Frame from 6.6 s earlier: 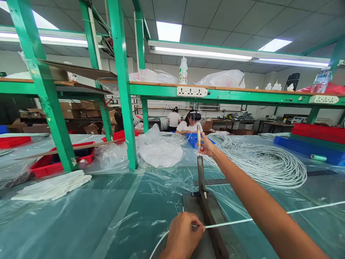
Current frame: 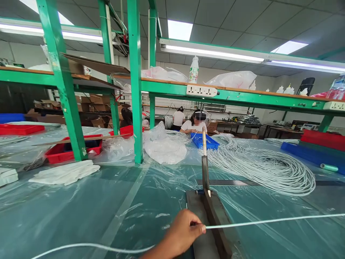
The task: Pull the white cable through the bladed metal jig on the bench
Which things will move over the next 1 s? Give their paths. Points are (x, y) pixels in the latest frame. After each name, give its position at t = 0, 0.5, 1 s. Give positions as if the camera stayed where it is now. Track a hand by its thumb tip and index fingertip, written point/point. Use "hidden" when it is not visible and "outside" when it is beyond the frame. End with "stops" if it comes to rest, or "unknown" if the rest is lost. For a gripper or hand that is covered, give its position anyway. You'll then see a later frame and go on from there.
right hand: (163, 222)/(164, 228) (211, 139)/(210, 139) (217, 131)/(209, 136)

